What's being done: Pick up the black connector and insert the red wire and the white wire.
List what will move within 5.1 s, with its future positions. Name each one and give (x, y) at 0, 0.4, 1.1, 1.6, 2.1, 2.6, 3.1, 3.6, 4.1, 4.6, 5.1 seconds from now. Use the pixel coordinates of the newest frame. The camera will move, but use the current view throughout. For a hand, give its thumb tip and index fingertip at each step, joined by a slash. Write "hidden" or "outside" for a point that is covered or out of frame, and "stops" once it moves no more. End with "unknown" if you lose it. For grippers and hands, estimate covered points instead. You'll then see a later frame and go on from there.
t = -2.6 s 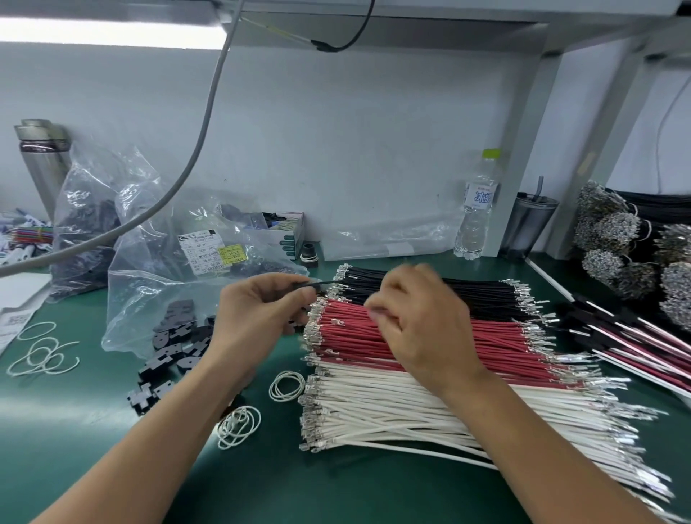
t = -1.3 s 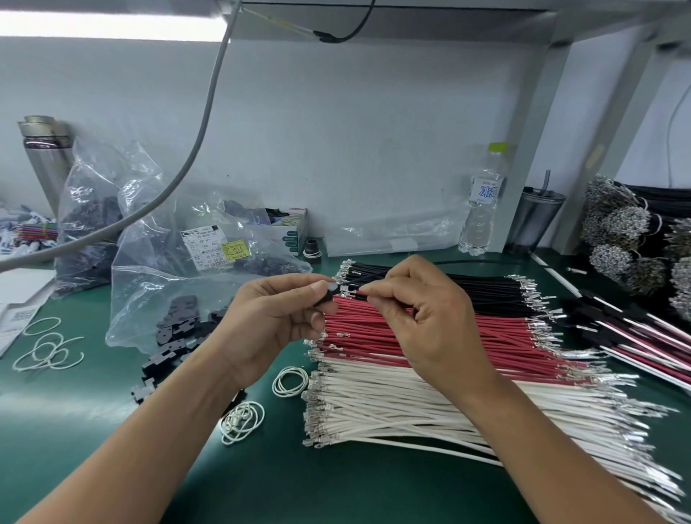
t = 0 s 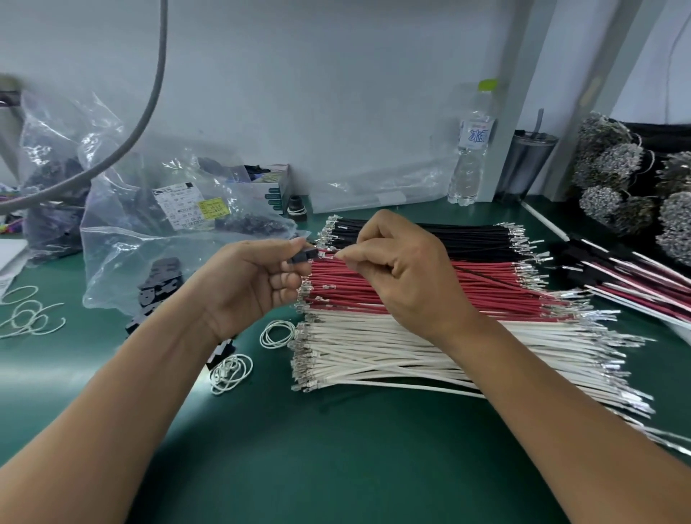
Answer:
black connector: (303, 256) (302, 255) (316, 255) (314, 262) (319, 259) (321, 259) (320, 256) (318, 253) (322, 256) (317, 266) (313, 265)
black wire: hidden hidden (470, 280) (417, 275) (368, 270) hidden hidden hidden hidden hidden hidden
red wire: (334, 255) (334, 255) (335, 254) (337, 268) (371, 264) (354, 259) (366, 259) hidden hidden hidden hidden
white wire: hidden hidden hidden hidden hidden (355, 267) (371, 244) (358, 257) (358, 258) (353, 268) (352, 269)
left hand: (304, 247)/(311, 254) (303, 246)/(317, 248) (312, 242)/(328, 252) (326, 272)/(328, 263) (331, 268)/(331, 260) (331, 268)/(331, 256) (328, 267)/(330, 253) (329, 267)/(333, 255) (330, 269)/(333, 253) (343, 275)/(347, 256) (342, 272)/(346, 258)
right hand: (350, 258)/(341, 251) (348, 251)/(340, 243) (344, 255)/(339, 249) (340, 265)/(346, 272) (348, 343)/(359, 323) (368, 269)/(360, 273) (384, 239)/(381, 238) (391, 252)/(378, 250) (367, 259)/(361, 256) (364, 270)/(353, 265) (356, 264)/(358, 270)

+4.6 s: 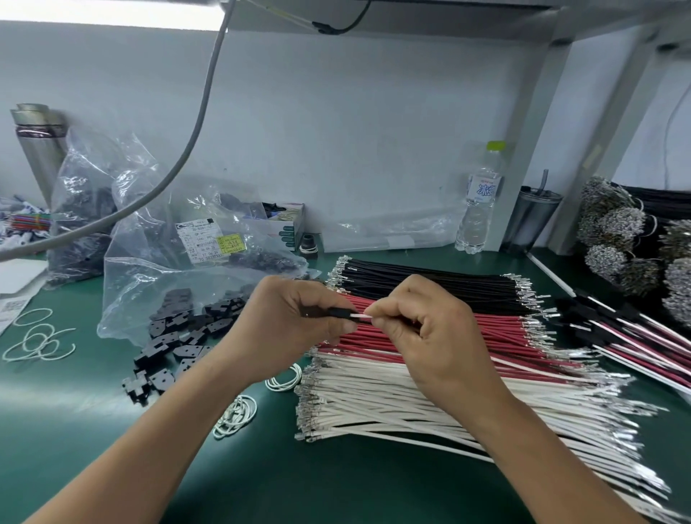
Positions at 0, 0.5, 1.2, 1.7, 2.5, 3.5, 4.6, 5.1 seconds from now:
black connector: (329, 312) (327, 311) (625, 10) hidden hidden hidden hidden hidden
white wire: (365, 317) (363, 317) (611, 133) hidden hidden hidden hidden hidden
black connector: hidden hidden hidden hidden hidden (308, 285) (333, 304) (337, 307)
black wire: hidden hidden hidden hidden hidden (383, 286) (374, 300) (374, 306)
left hand: (355, 323)/(359, 304) (355, 320)/(358, 306) (298, 280)/(298, 259) unknown
right hand: (375, 318)/(365, 314) (368, 313)/(369, 318) (573, 151)/(548, 148) unknown

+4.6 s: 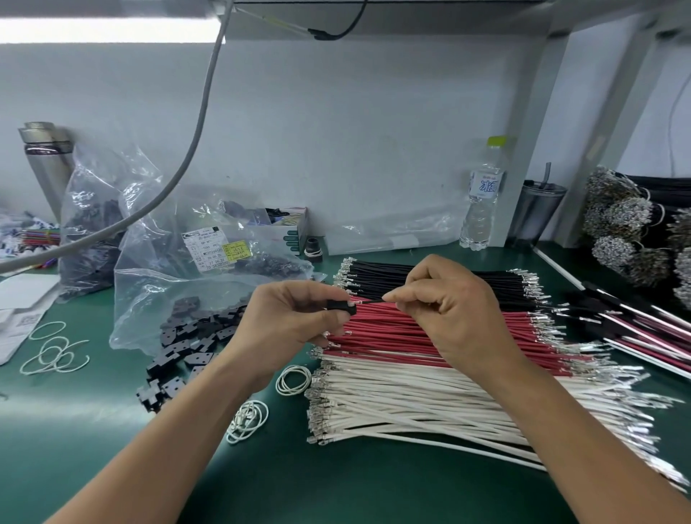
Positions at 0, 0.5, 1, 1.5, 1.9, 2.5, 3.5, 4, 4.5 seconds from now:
black connector: (340, 307) (344, 310) (347, 313) (350, 313) (326, 293) (343, 294) (340, 301) (331, 305) (331, 301)
black wire: (380, 301) (380, 307) (411, 311) (371, 311) (481, 322) (377, 292) (468, 266) hidden hidden
red wire: hidden hidden hidden hidden hidden (374, 304) (367, 300) (519, 321) (358, 296)
left hand: (347, 320)/(348, 298) (349, 322)/(350, 300) (357, 321)/(356, 304) (358, 321)/(360, 304) (339, 300)/(334, 280) (342, 296)/(342, 288) (338, 298)/(348, 297) (332, 302)/(343, 301) (332, 296)/(347, 294)
right hand: (395, 301)/(383, 294) (388, 310)/(379, 301) (378, 309)/(370, 307) (371, 307)/(375, 308) (353, 334)/(353, 322) (382, 309)/(373, 305) (381, 303)/(370, 293) (385, 300)/(374, 298) (381, 295)/(370, 282)

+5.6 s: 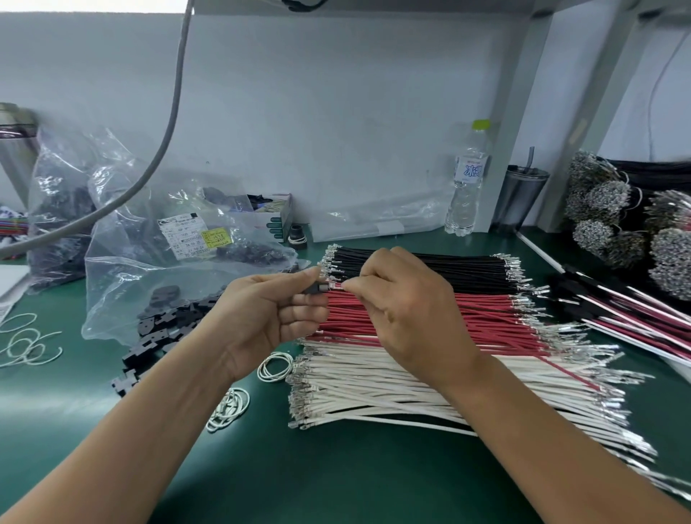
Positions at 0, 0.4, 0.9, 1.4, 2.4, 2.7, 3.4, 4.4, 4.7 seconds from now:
black connector: (316, 287) (323, 288) (330, 283) (324, 290) (323, 290) (325, 288) (325, 284) (327, 294) (331, 287)
red wire: (339, 285) (342, 286) (351, 283) (352, 294) (402, 295) (363, 288) (356, 287) (350, 297) (357, 290)
left hand: (321, 271)/(329, 285) (323, 272)/(332, 285) (333, 281)/(339, 278) (334, 299)/(344, 284) (334, 301)/(345, 294) (335, 299)/(344, 286) (334, 296)/(343, 279) (341, 302)/(352, 291) (339, 295)/(347, 289)
right hand: (366, 288)/(352, 282) (358, 284)/(352, 279) (358, 282)/(354, 282) (359, 294)/(353, 293) (354, 294)/(356, 294) (371, 285)/(372, 289) (360, 285)/(361, 289) (350, 296)/(361, 304) (363, 286)/(371, 285)

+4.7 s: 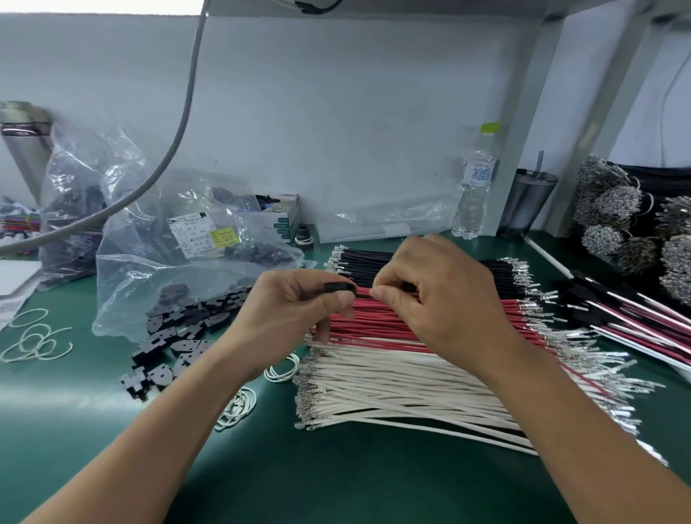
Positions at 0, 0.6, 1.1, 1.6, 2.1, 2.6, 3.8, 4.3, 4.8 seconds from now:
black connector: (339, 288) (333, 294) (330, 285) (332, 289) (334, 295) (338, 305) (331, 281) hidden hidden
red wire: (365, 292) (444, 312) (528, 339) (542, 353) (540, 350) hidden hidden hidden hidden
white wire: hidden hidden (362, 300) (367, 294) (364, 301) (366, 308) (362, 285) hidden hidden
left hand: (347, 296)/(355, 291) (346, 304)/(349, 286) (339, 301)/(339, 283) (344, 305)/(343, 286) (343, 311)/(348, 292) (352, 317)/(356, 307) (342, 296)/(343, 282) (249, 287)/(258, 289) (259, 300)/(256, 303)
right hand: (371, 288)/(379, 287) (351, 362)/(338, 347) (370, 301)/(357, 297) (372, 294)/(366, 287) (368, 301)/(363, 291) (368, 305)/(363, 299) (374, 281)/(377, 285) unknown

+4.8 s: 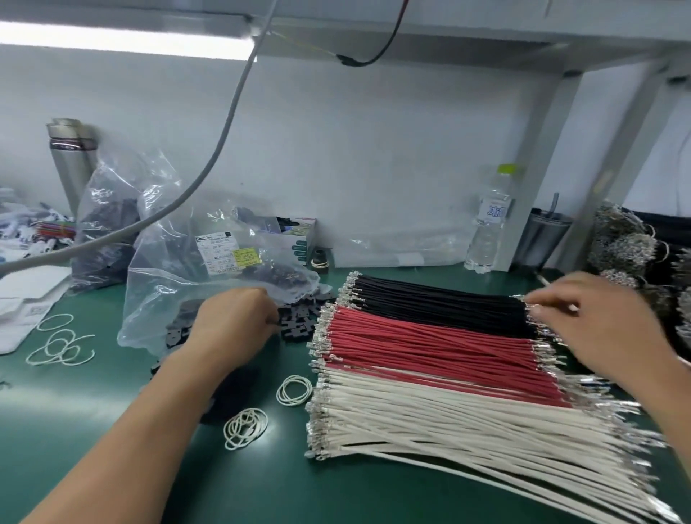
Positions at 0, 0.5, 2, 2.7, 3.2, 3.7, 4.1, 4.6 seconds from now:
black connector: hidden hidden (344, 319) (355, 333) (351, 330) (331, 303) (326, 295) (320, 291)
black wire: hidden hidden (425, 324) (416, 337) (406, 333) (444, 304) (428, 297) (422, 293)
left hand: (276, 320)/(273, 323) (285, 327)/(290, 318) (358, 327)/(367, 316) (364, 340)/(377, 330) (363, 336)/(376, 325) (339, 307)/(345, 295) (333, 296)/(336, 289) (323, 292)/(328, 284)
right hand: (516, 312)/(510, 310) (380, 299)/(378, 301) (399, 316)/(397, 314) (385, 333)/(378, 333) (379, 327)/(381, 331) (364, 345)/(362, 332) (366, 337)/(362, 333) (380, 327)/(371, 325)

